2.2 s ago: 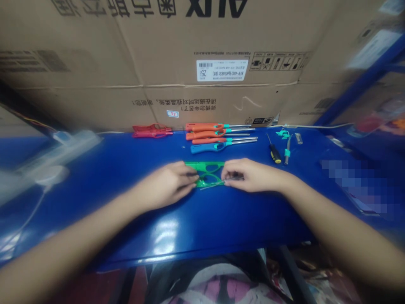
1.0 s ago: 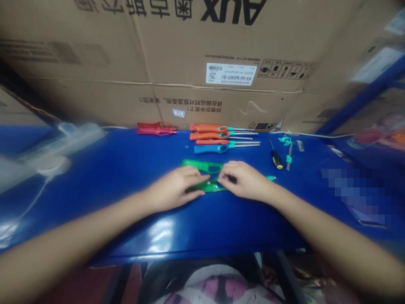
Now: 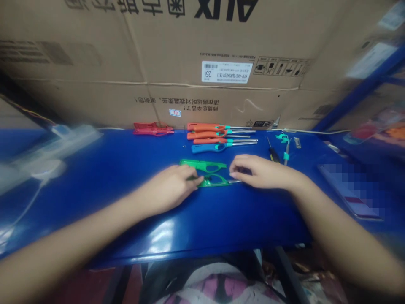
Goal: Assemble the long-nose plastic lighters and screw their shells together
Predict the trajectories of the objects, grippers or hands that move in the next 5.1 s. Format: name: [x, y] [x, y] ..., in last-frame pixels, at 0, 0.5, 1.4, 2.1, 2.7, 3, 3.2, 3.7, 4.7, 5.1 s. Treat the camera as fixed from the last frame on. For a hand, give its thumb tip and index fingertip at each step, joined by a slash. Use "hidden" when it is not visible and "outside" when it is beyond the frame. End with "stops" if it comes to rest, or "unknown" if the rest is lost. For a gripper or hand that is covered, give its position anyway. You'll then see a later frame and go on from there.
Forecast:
right hand: [232, 175]/[232, 177] [234, 182]/[234, 181] [222, 183]/[226, 183] [223, 186]/[220, 183] [229, 188]/[220, 185] [227, 183]/[218, 180] [225, 184]/[218, 180] [225, 184]/[217, 181] [226, 181]/[220, 182] [225, 180]/[221, 185]

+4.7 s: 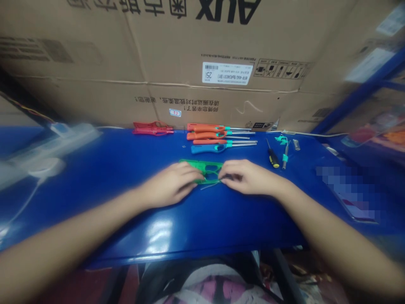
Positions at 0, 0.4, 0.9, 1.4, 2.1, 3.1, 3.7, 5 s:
open green lighter body with metal nozzle: [210, 178] [210, 178] [210, 178] [210, 179] [209, 180] [210, 180] [209, 181] [205, 186]
small teal plastic trigger: [279, 139] [279, 139] [279, 139] [279, 139] [275, 144] [228, 165] [213, 177] [208, 183]
right hand: [225, 181]/[219, 183] [224, 180]/[220, 185] [234, 165]/[228, 165] [281, 144]/[280, 136] [275, 147]/[272, 142] [232, 168]/[234, 165] [222, 179]/[222, 182] [217, 186]/[219, 190]

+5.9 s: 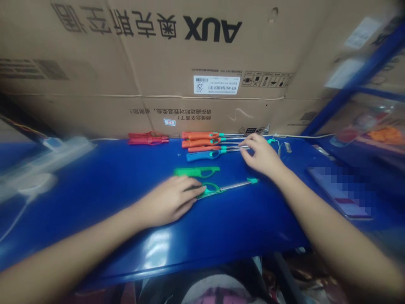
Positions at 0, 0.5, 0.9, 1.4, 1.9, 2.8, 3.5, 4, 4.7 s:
small silver piezo igniter: [288, 147] [285, 148] [285, 147] [221, 153] [195, 179] [187, 174] [193, 181] [197, 190] [199, 193]
left hand: [195, 199]/[208, 191] [193, 199]/[207, 192] [191, 197]/[208, 192] [199, 197]/[208, 182] [197, 186]/[201, 191] [193, 174]/[193, 176] [196, 177]/[198, 183] [202, 187]/[201, 193] [202, 191]/[199, 199]
right hand: [243, 149]/[239, 148] [282, 149]/[282, 145] [278, 149]/[287, 141] [229, 155]/[225, 153] [206, 186]/[200, 182] [206, 198]/[204, 197] [203, 194]/[208, 192] [204, 194]/[206, 196] [204, 195]/[205, 197]

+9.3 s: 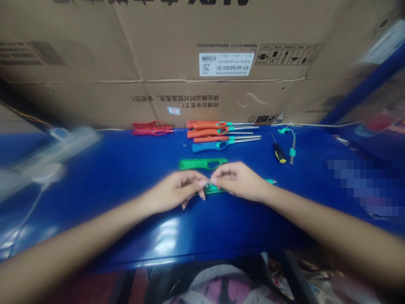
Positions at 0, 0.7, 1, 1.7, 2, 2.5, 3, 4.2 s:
small silver piezo igniter: [208, 182] [208, 183] [208, 183] [208, 182] [209, 182] [209, 181] [206, 189] [202, 188]
left hand: [209, 182]/[210, 187] [211, 182]/[209, 194] [210, 182]/[208, 195] [210, 181]/[209, 193] [209, 181]/[208, 193] [209, 181]/[209, 187] [203, 190]/[206, 189] [196, 189]/[200, 189]
right hand: [208, 184]/[212, 184] [209, 182]/[212, 183] [209, 182]/[212, 183] [211, 181]/[213, 181] [210, 181]/[213, 182] [211, 182]/[212, 183] [216, 183]/[216, 187] [218, 192]/[207, 183]

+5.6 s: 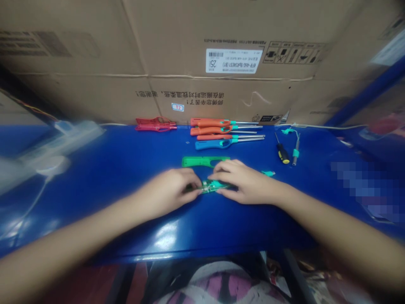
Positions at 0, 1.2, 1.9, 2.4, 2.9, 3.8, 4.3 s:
left hand: [200, 191]/[201, 191] [199, 191]/[202, 193] [200, 192]/[202, 193] [199, 191]/[203, 194] [200, 192]/[203, 193] [206, 199]/[219, 191] [205, 198]/[220, 190]
right hand: [219, 192]/[209, 182] [218, 197]/[205, 185] [229, 213]/[207, 189] [226, 208]/[205, 187] [225, 204]/[205, 186] [226, 187]/[218, 185] [228, 186]/[219, 185]

